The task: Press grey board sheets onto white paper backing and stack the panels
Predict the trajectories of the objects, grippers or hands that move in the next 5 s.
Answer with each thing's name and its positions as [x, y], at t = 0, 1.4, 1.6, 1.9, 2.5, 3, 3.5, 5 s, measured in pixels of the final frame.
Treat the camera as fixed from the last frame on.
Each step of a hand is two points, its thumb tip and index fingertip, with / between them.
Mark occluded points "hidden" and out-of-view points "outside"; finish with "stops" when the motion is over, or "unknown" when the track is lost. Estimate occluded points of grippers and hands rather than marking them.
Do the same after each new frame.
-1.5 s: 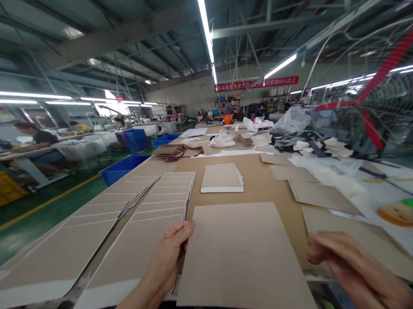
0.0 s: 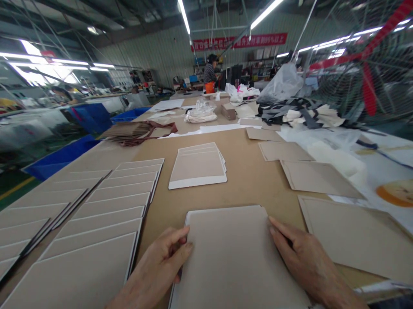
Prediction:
grey board sheet: [234, 262] [229, 254] stops
left hand: [195, 243]/[196, 240] [193, 238]/[193, 230] unknown

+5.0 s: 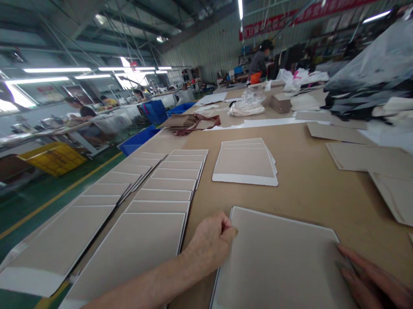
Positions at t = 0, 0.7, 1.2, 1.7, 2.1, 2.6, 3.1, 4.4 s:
grey board sheet: [281, 273] [282, 274] [277, 264] [284, 265] [289, 271] [293, 279] [290, 276] [289, 272]
white paper backing: [283, 218] [283, 218] [283, 218] [283, 218] [283, 218] outside outside outside
left hand: [231, 230]/[229, 234] [229, 230]/[225, 225] [231, 231]/[235, 231] [274, 307]/[263, 253] outside/[260, 263] outside/[267, 286] outside/[264, 282] outside/[265, 283]

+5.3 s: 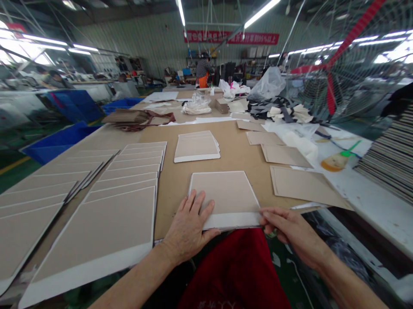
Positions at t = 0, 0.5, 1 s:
right hand: [261, 212]/[258, 213] [246, 182]/[244, 176] [239, 175]/[239, 172]

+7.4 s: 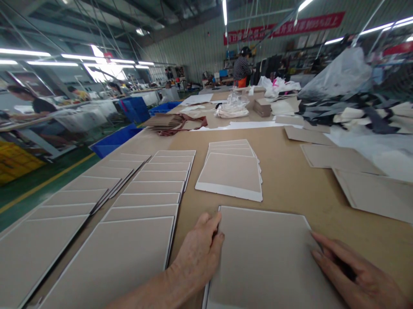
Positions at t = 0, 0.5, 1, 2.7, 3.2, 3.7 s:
grey board sheet: [265, 262] [268, 260] [268, 261] [275, 254] [278, 268] [281, 270]
white paper backing: [258, 209] [258, 209] [258, 209] [280, 289] [284, 305] outside
left hand: [218, 235]/[225, 226] [219, 234]/[226, 221] [220, 233]/[227, 225] [254, 300]/[250, 250] outside/[254, 255] outside/[256, 255]

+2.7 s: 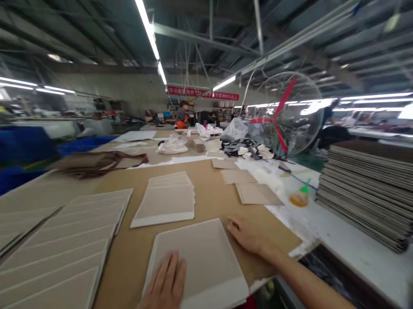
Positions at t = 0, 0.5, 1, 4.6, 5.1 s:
grey board sheet: [196, 255] [196, 261] [197, 261] [161, 215] [161, 215]
white paper backing: [213, 295] [212, 307] [213, 307] [153, 241] [153, 241]
left hand: outside/[184, 269] outside/[185, 268] outside/[186, 267] [225, 266]/[216, 245] [226, 265]/[218, 246]
right hand: [226, 227]/[224, 224] [217, 223]/[218, 222] [218, 222]/[218, 220] [256, 198]/[259, 193] [248, 200]/[251, 196]

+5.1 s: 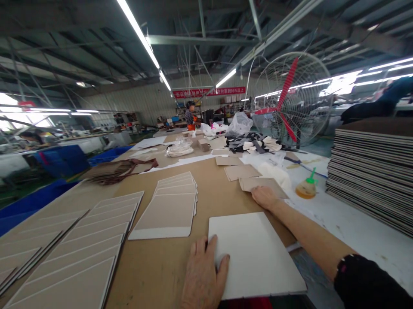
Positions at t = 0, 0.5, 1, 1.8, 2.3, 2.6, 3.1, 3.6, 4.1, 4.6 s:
grey board sheet: [263, 186] [278, 229] [255, 299] [250, 245] [245, 246] [245, 249] [246, 250] [246, 250] [245, 246] [245, 247]
white paper backing: [250, 252] [234, 209] stops
left hand: [222, 255]/[216, 238] [219, 254]/[222, 237] [197, 284]/[197, 285] [214, 238]/[214, 241] [213, 238]/[215, 232] [212, 237]/[214, 230] [213, 236]/[214, 230] [212, 237]/[213, 231] [212, 235]/[212, 229] [212, 237]/[210, 228]
right hand: [251, 193]/[253, 190] [316, 257]/[305, 271] [327, 297]/[306, 273] [275, 228]/[275, 224] [273, 232]/[275, 229] [275, 236]/[278, 232] [278, 238]/[281, 234] [275, 238]/[277, 233] [272, 233]/[270, 229] [272, 234]/[271, 230]

